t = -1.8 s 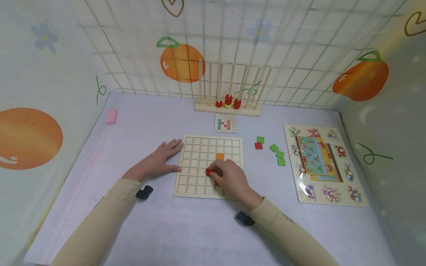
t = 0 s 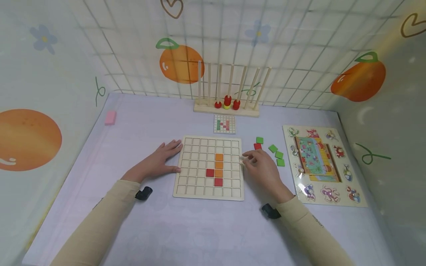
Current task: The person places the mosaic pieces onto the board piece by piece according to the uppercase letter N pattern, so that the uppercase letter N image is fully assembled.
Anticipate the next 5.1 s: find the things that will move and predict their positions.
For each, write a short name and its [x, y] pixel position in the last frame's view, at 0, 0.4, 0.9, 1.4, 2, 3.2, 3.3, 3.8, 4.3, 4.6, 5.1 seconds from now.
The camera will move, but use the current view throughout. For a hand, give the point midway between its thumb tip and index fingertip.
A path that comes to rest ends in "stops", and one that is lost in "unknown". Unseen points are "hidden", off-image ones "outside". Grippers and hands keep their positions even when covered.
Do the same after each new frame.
red square mosaic tile: [258, 146] [257, 147] [257, 146] [256, 149] [255, 152] [251, 154] [250, 154] [236, 156] [214, 161] [205, 163] [201, 164]
right hand: [242, 159] [253, 150] [254, 147] [253, 149] [254, 153] [251, 153] [250, 153] [234, 155] [212, 160] [204, 163] [200, 164]

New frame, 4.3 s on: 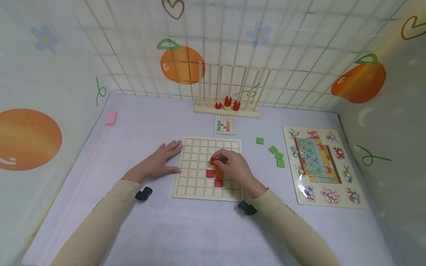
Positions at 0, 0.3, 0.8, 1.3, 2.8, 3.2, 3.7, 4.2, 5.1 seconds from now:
red square mosaic tile: [214, 161] [206, 163] [202, 165] stops
green square mosaic tile: [260, 140] [260, 140] [260, 140] [260, 140] [260, 140] [259, 141] [260, 141] [259, 142] [256, 148]
right hand: [212, 161] [204, 163] [200, 165] [201, 164] [245, 150] [257, 143] [258, 141] [257, 143] [255, 148]

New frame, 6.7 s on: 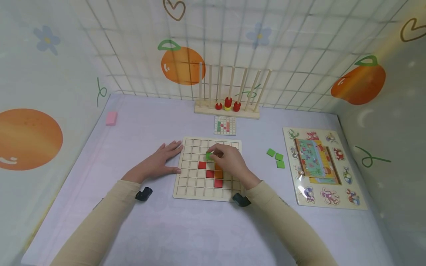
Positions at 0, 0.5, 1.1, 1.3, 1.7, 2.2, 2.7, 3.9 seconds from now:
green square mosaic tile: [209, 157] [195, 157] stops
right hand: [207, 155] [193, 155] [193, 156] [193, 156] [199, 153] [216, 155] [241, 156] [270, 152]

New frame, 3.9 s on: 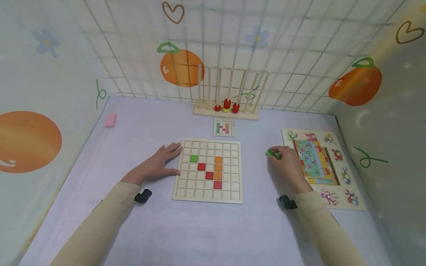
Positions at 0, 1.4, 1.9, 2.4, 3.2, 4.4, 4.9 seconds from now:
green square mosaic tile: [270, 153] [266, 156] [265, 156] [262, 157] [243, 162] [210, 167] [196, 168]
right hand: [269, 153] [265, 155] [265, 155] [262, 156] [242, 162] [208, 167] [193, 167]

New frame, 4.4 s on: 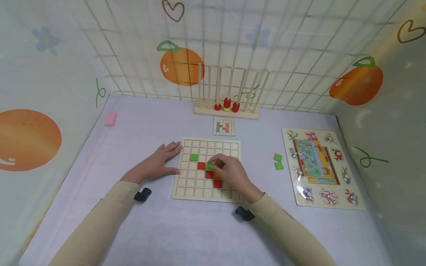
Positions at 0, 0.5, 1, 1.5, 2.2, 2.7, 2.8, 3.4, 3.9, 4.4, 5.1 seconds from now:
green square mosaic tile: [210, 166] [196, 167] stops
right hand: [208, 166] [193, 166] [190, 165] [196, 163] [196, 164] [194, 165] [194, 166] [202, 165] [226, 164] [259, 164] [270, 166]

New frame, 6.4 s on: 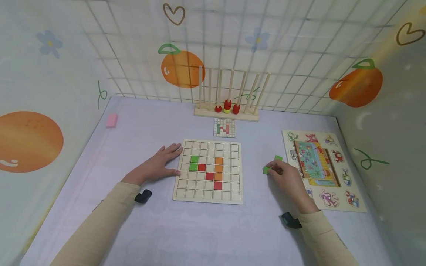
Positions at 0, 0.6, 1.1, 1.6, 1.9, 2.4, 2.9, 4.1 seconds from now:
green square mosaic tile: [266, 170] [260, 169] [248, 167] [228, 169] [213, 171] [196, 174] [191, 175] [192, 175]
right hand: [267, 169] [260, 166] [248, 165] [228, 167] [213, 169] [195, 172] [191, 174] [221, 165]

